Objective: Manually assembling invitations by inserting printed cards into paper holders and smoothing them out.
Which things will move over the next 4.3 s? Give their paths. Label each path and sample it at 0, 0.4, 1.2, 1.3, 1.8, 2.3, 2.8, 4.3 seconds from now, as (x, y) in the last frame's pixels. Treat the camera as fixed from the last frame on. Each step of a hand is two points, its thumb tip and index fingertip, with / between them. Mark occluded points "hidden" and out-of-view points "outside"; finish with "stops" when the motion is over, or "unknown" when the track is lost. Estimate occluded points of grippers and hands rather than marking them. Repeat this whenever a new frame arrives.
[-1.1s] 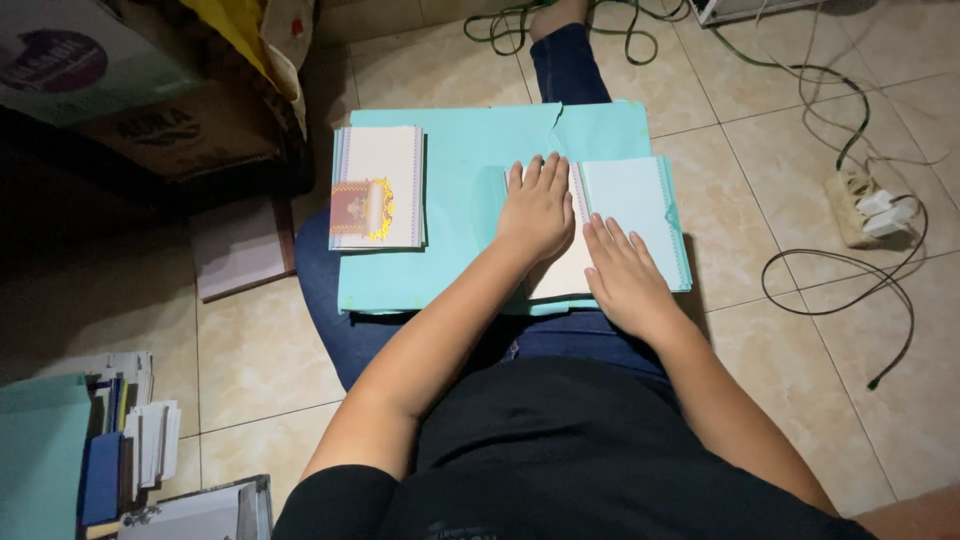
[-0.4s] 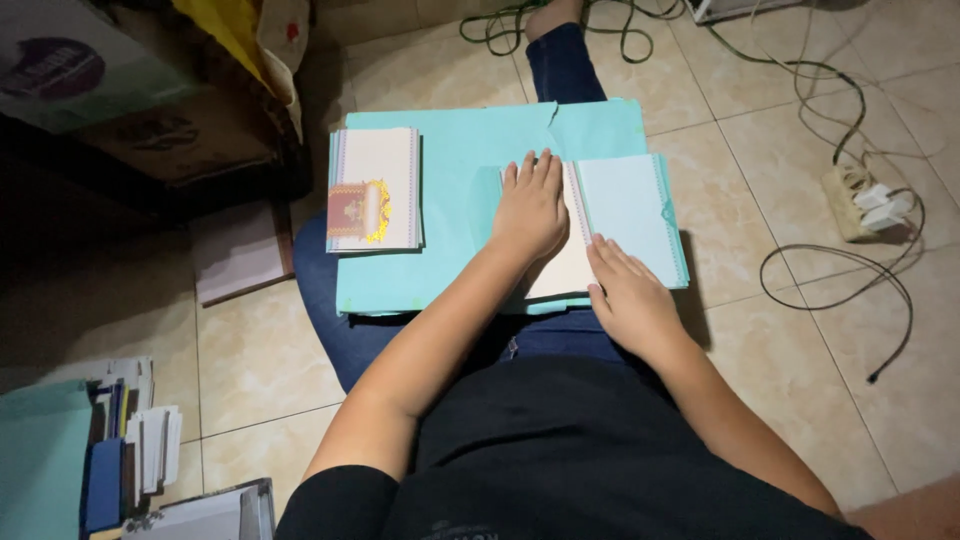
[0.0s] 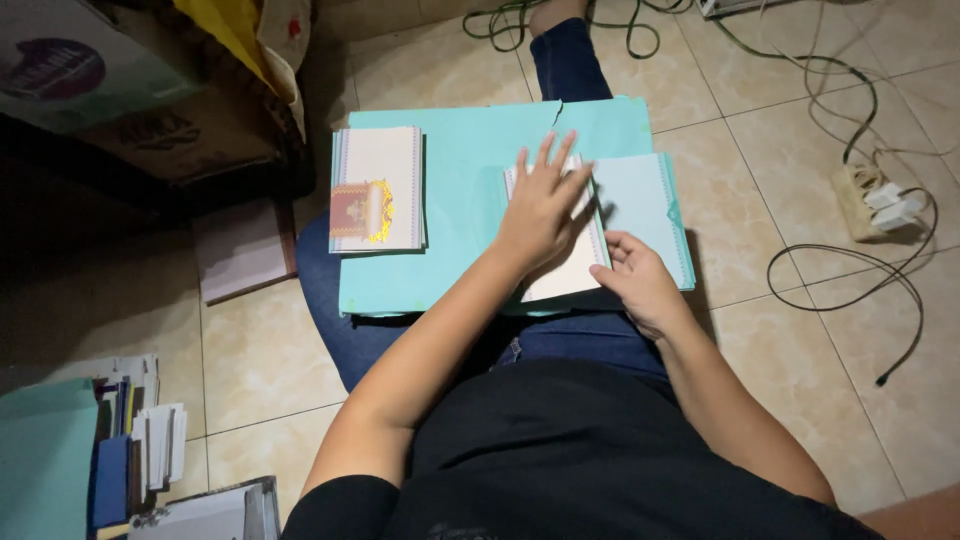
cream and teal folded invitation: (557, 229) (594, 183) (533, 249) (534, 251) (532, 250) (533, 248) (533, 251) (533, 256)
left hand: (583, 204)/(594, 167) (535, 189)/(538, 168) (541, 221)/(542, 184) (549, 227)/(547, 202) (545, 230)/(538, 207) (539, 226)/(533, 213) (540, 226)/(534, 218) (544, 226)/(541, 196)
right hand: (590, 271)/(596, 237) (634, 221)/(696, 178) (580, 271)/(557, 248) (585, 261)/(554, 229) (583, 251)/(547, 217) (587, 264)/(565, 227) (568, 218)/(549, 188) (578, 275)/(567, 224)

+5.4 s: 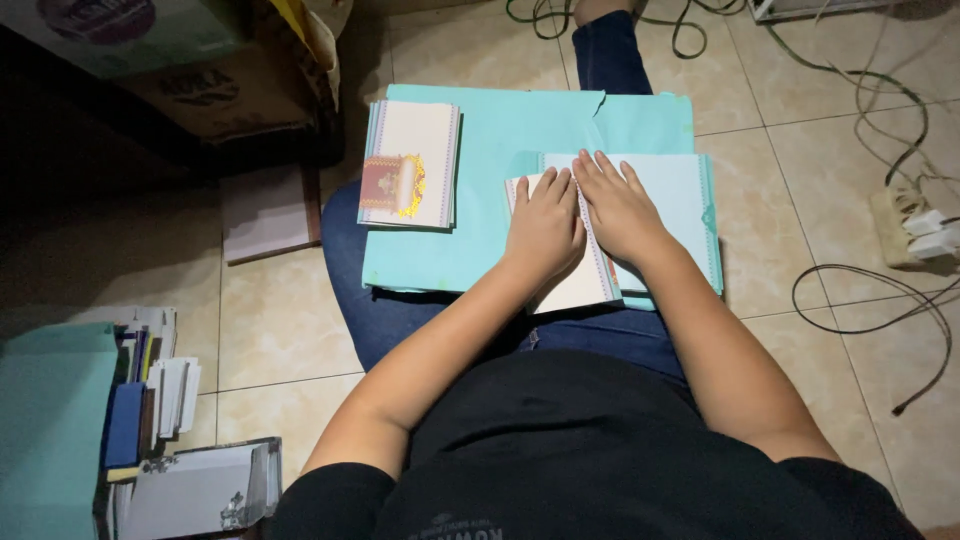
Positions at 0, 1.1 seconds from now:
right hand: (590, 197)/(575, 165) (612, 273)/(595, 235)

